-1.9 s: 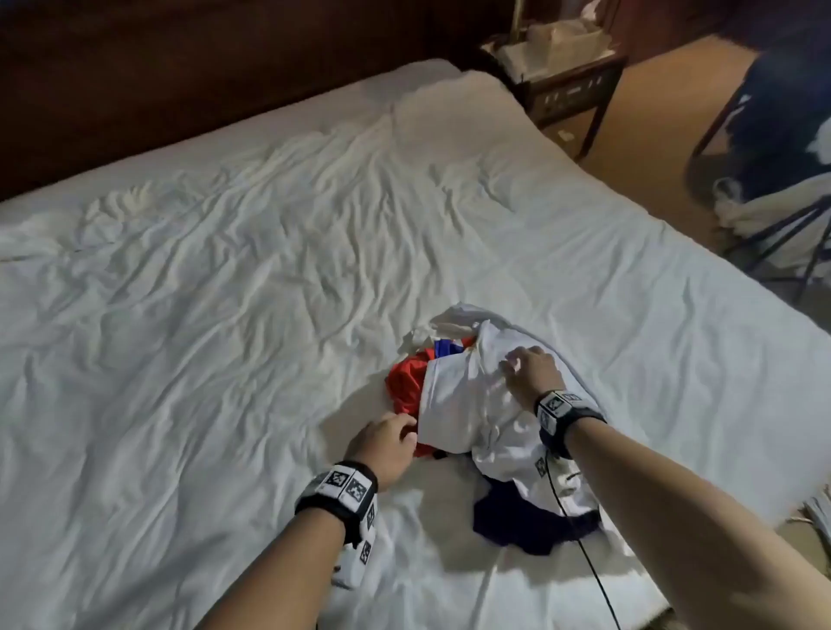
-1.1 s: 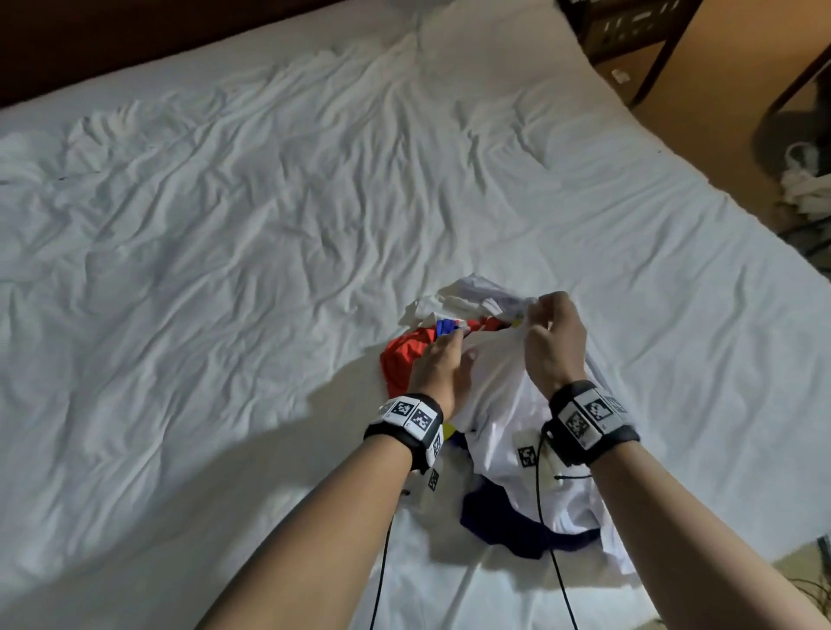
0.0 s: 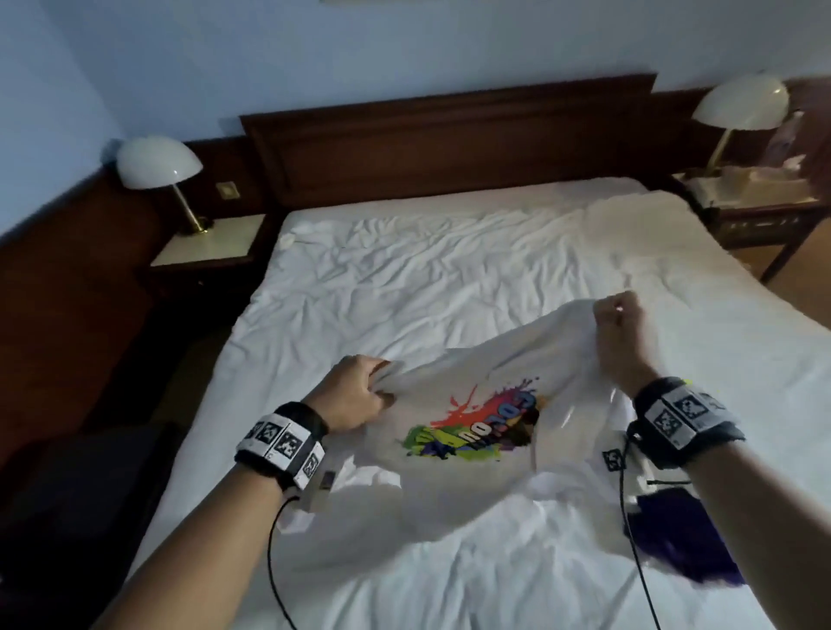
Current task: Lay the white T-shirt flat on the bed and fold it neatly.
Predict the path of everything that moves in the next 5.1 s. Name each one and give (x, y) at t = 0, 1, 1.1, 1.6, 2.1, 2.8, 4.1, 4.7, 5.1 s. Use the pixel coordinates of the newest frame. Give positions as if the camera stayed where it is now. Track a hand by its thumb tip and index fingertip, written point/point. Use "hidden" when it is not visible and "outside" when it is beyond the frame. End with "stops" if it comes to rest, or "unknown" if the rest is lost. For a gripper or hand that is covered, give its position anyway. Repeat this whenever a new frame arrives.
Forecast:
white T-shirt with colorful print: (480, 429) (424, 477) (433, 474) (440, 461) (427, 450) (389, 379) (409, 231) (413, 361) (418, 451)
left hand: (391, 402)/(396, 400) (396, 368)/(395, 390) (412, 389)/(404, 395) (429, 390)/(430, 373) (259, 418)/(275, 402) (178, 312)/(177, 315) (234, 185)/(245, 156) (262, 431)/(276, 418) (270, 603)/(284, 601)
right hand: (604, 310)/(596, 312) (391, 428)/(397, 407) (418, 398)/(426, 407) (459, 383)/(434, 379) (502, 382)/(490, 368) (525, 289)/(520, 296) (528, 137)/(527, 118) (545, 395)/(547, 386) (572, 561)/(567, 545)

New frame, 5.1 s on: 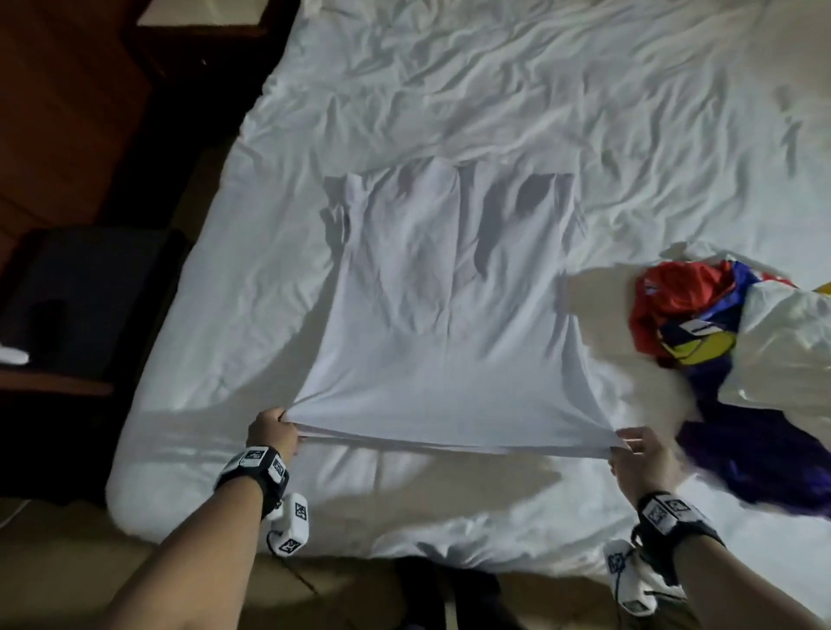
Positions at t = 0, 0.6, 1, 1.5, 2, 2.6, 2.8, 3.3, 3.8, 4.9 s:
white T-shirt with colorful print: (452, 309) (453, 329) (451, 325) (456, 338) stops
left hand: (280, 431)/(293, 432) (273, 486)/(293, 472) (288, 457)/(288, 474) (418, 443)/(415, 407) (337, 422)/(319, 392) (394, 368)/(380, 337) (379, 340)/(355, 315) (391, 300)/(372, 277) (413, 272)/(402, 246) (417, 215)/(406, 191)
right hand: (614, 458)/(614, 443) (588, 528)/(591, 506) (589, 486)/(589, 504) (460, 442)/(469, 406) (530, 429)/(553, 406) (504, 373)/(521, 348) (505, 345)/(525, 324) (511, 304)/(533, 287) (490, 270)/(499, 249) (497, 218)/(512, 200)

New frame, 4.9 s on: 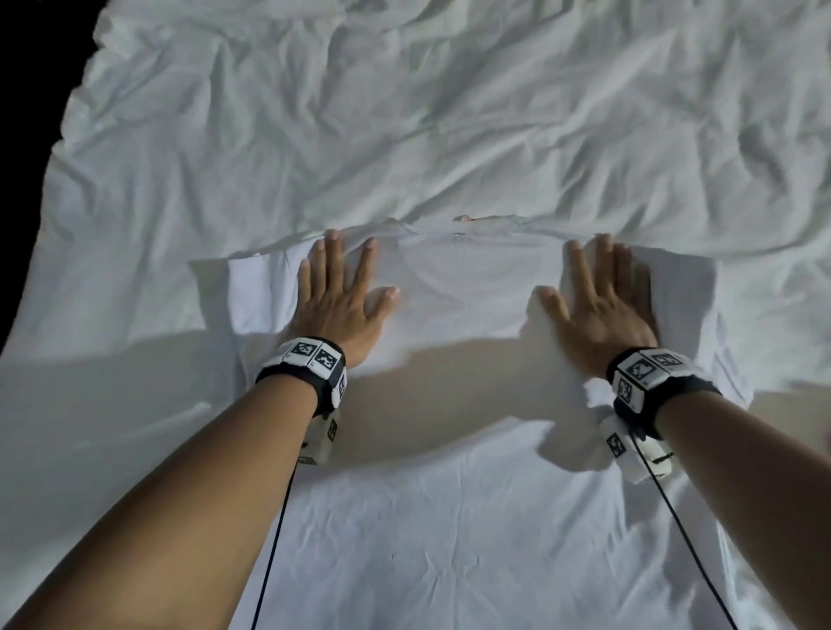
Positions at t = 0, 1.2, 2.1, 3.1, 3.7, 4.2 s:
white T-shirt with colorful print: (478, 435) (427, 414) (441, 407) (441, 407) (462, 429) (426, 436)
left hand: (390, 288)/(365, 240) (610, 363)/(591, 307) (602, 363)/(586, 307) (443, 340)/(440, 312) (268, 321)/(261, 335) (218, 348)/(213, 340)
right hand: (546, 289)/(572, 244) outside (701, 355)/(734, 315) (567, 385)/(590, 332) (298, 347)/(324, 301) (296, 348)/(324, 302)

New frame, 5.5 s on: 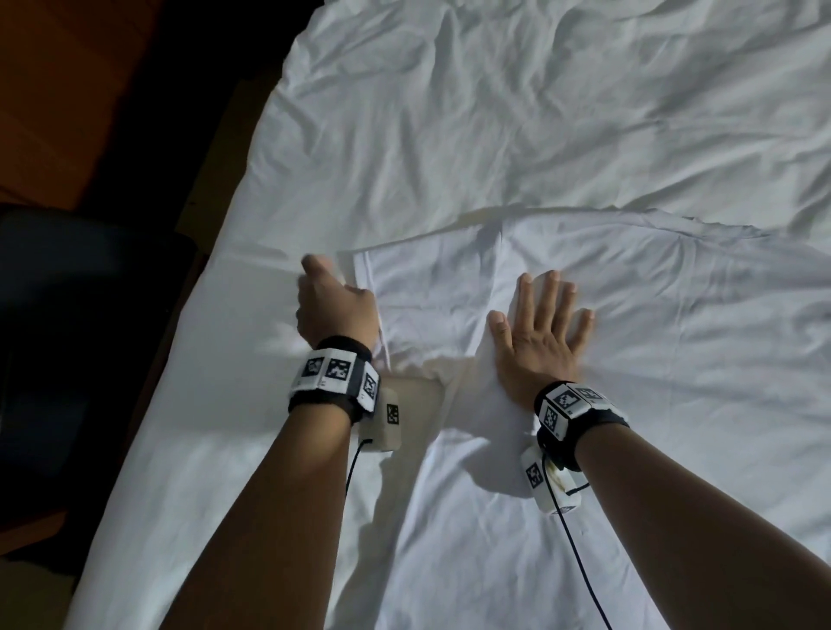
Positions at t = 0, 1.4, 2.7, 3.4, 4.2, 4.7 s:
white T-shirt with colorful print: (656, 429) (674, 427) (740, 525) (740, 546) (738, 588) (730, 578)
left hand: (347, 289)/(335, 270) (439, 333)/(418, 305) (598, 445)/(587, 437) (663, 516)/(640, 494) outside outside
right hand: (497, 315)/(526, 277) (511, 317)/(527, 278) (650, 238)/(639, 245) (696, 351)/(710, 319) outside outside

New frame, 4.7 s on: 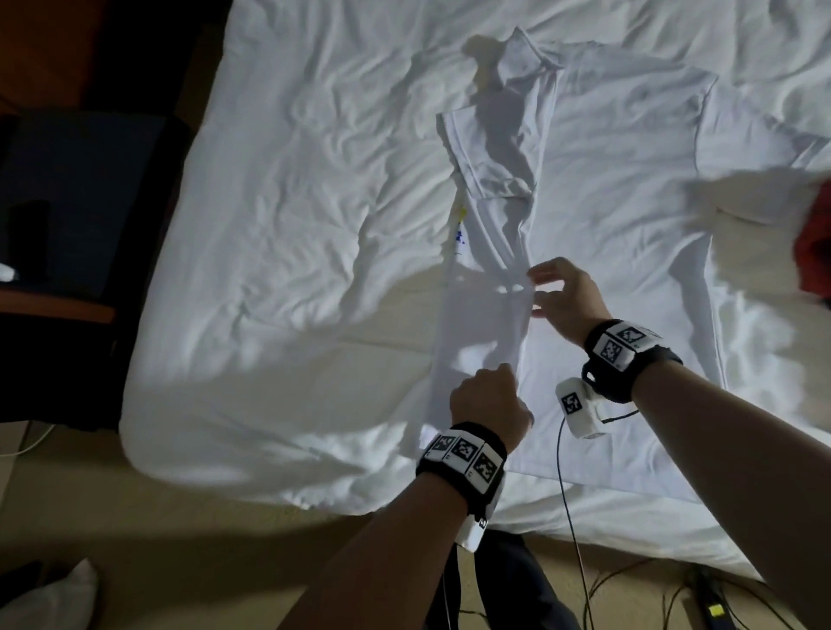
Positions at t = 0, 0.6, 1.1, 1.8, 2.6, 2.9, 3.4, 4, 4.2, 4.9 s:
white T-shirt with colorful print: (578, 260) (583, 263) (580, 257) (580, 257) (580, 257) (567, 242) (560, 229) (549, 256) stops
left hand: (515, 398)/(510, 389) (528, 399)/(525, 391) (513, 363)/(504, 359) (489, 317)/(484, 298) (738, 225)/(697, 218) (710, 220)/(694, 221) (644, 194)/(641, 197) (587, 210)/(579, 219) (594, 236)/(577, 240) (582, 325)/(585, 329)
right hand: (532, 296)/(528, 279) (525, 315)/(533, 307) (533, 306)/(544, 266) (550, 326)/(554, 297) (733, 103)/(729, 96) (711, 93)/(725, 74) (685, 41)/(686, 55) (626, 138)/(631, 124) (629, 262)/(630, 267) (631, 399)/(637, 387)

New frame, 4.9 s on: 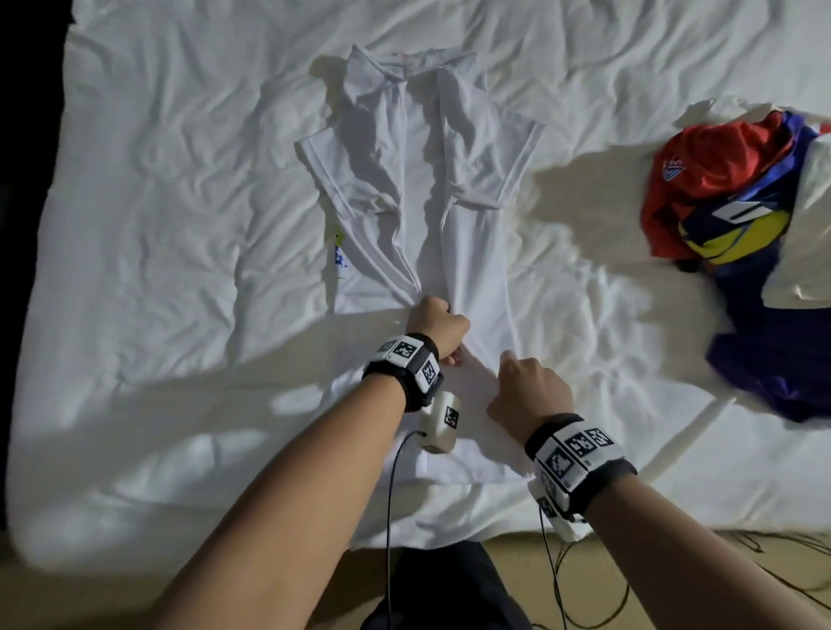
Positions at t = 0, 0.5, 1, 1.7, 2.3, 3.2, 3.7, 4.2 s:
white T-shirt with colorful print: (425, 266) (418, 270) (420, 265) (427, 271) (427, 271) (416, 242) (421, 228) (425, 243)
left hand: (457, 330)/(458, 334) (434, 370)/(432, 381) (431, 366)/(420, 386) (446, 297)/(462, 255) (429, 231)/(430, 225) (479, 173)/(481, 213) (439, 183)/(435, 188) (414, 208)/(408, 210)
right hand: (507, 394)/(509, 382) (464, 451)/(464, 448) (504, 414)/(514, 399) (466, 329)/(480, 286) (466, 280)/(479, 242) (503, 121)/(512, 101) (494, 97)/(505, 119) (485, 166)/(490, 180)

